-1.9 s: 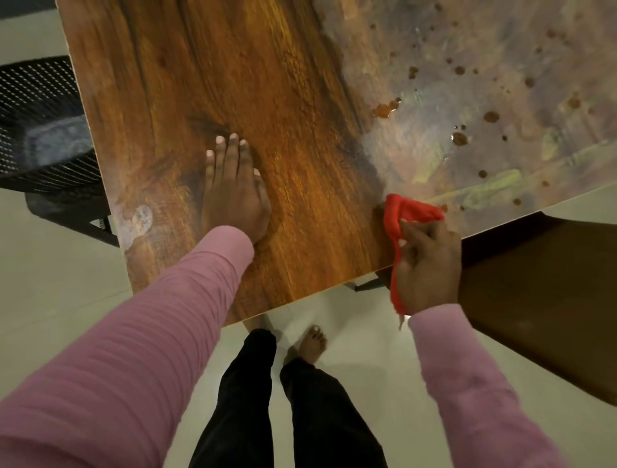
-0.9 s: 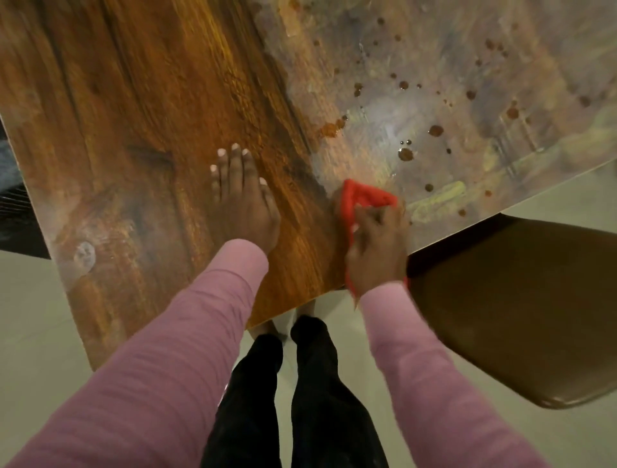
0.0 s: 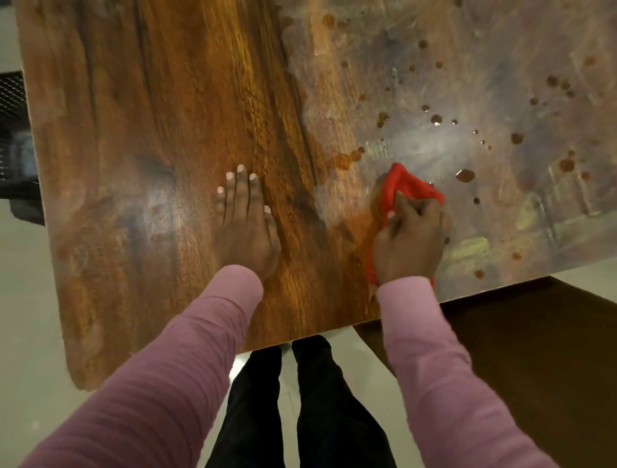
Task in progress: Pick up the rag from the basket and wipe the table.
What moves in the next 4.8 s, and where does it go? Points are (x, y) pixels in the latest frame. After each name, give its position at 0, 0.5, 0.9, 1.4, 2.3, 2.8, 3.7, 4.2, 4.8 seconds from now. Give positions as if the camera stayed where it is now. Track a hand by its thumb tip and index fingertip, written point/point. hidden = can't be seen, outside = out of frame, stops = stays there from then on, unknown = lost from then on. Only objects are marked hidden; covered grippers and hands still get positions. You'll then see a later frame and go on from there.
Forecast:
red rag: (401, 203) (375, 168) (369, 157) (373, 132) (373, 77) (355, 35) (314, 0) outside outside
left hand: (262, 206)/(247, 172) (264, 206)/(247, 175) (265, 206)/(247, 173) (241, 150)/(225, 122) (238, 66)/(223, 35) (240, 43)/(229, 18) (224, 17)/outside outside outside
right hand: (397, 217)/(399, 196) (363, 183)/(367, 162) (365, 172)/(365, 151) (370, 144)/(371, 126) (368, 87)/(367, 72) (353, 43)/(353, 29) (313, 6)/outside outside outside

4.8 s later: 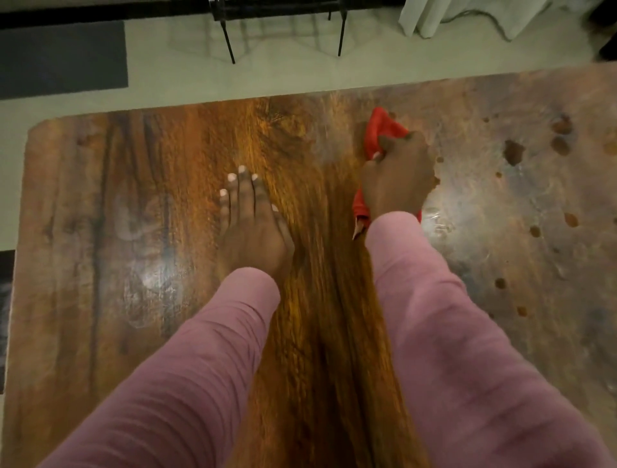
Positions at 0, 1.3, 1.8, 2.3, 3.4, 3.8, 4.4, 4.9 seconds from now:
red rag: (382, 150) hidden (313, 111) (340, 117) (434, 114) (434, 129) (435, 153) (437, 177)

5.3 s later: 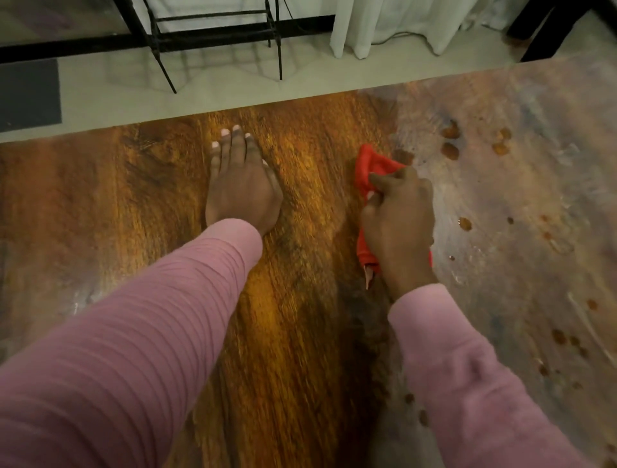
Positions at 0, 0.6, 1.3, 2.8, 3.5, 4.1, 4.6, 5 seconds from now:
red rag: (378, 191) (338, 240) (371, 275) (424, 331) (438, 406) outside outside outside
left hand: (261, 160)/(242, 131) (264, 207)/(252, 177) (296, 283)/(283, 238) (357, 378)/(344, 324) (366, 379)/(350, 329) (329, 392)/(313, 337) (343, 395)/(316, 337) (343, 395)/(318, 337)
right hand: (377, 193)/(370, 174) (336, 243)/(326, 222) (365, 281)/(354, 257) (420, 336)/(412, 307) (429, 417)/(420, 378) outside outside outside

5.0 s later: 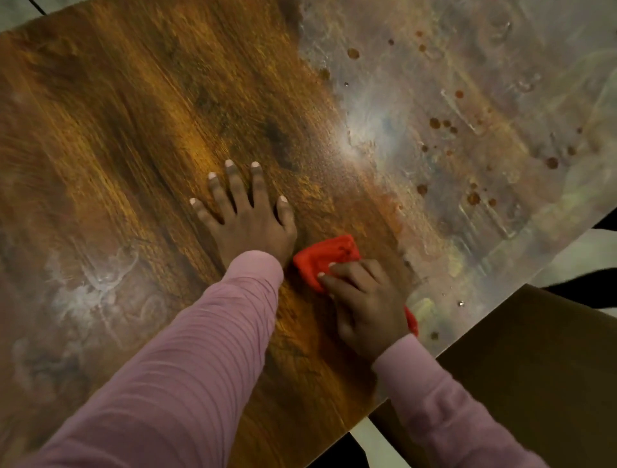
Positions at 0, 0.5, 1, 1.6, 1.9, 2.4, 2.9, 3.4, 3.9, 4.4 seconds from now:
red rag: (337, 270) (343, 289) (346, 309) (415, 328) (368, 392) (397, 364) (428, 329) (436, 304) (431, 274) (423, 250)
left hand: (279, 199)/(250, 167) (279, 199)/(249, 168) (279, 208)/(257, 177) (308, 284)/(289, 252) (308, 285)/(289, 251) (309, 285)/(291, 252) (308, 286)/(288, 252) (370, 245)/(348, 215) (363, 244)/(337, 216) (330, 216)/(305, 191)
right hand: (339, 293)/(323, 273) (342, 313)/(328, 293) (343, 335)/(329, 305) (412, 353)/(401, 325) (367, 433)/(356, 397) (390, 406)/(378, 370) (427, 370)/(415, 338) (442, 345)/(426, 308) (437, 295)/(416, 276) (424, 268)/(405, 247)

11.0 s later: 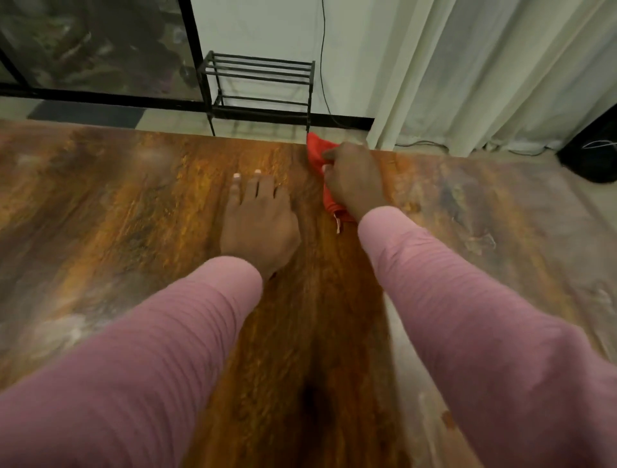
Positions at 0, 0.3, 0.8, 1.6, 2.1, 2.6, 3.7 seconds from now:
red rag: (328, 169) (411, 169) (425, 170) (373, 202) (375, 236) (382, 284) (471, 395)
left hand: (288, 202)/(276, 185) (321, 202)/(316, 174) (324, 204)/(319, 175) (323, 205)/(318, 175) (323, 206)/(317, 175) (325, 215)/(312, 183) (333, 311)/(322, 265)
right hand: (332, 164)/(329, 158) (423, 154)/(421, 158) (434, 167)/(431, 167) (373, 196)/(368, 182) (375, 232)/(366, 218) (384, 279)/(372, 259) (470, 396)/(455, 363)

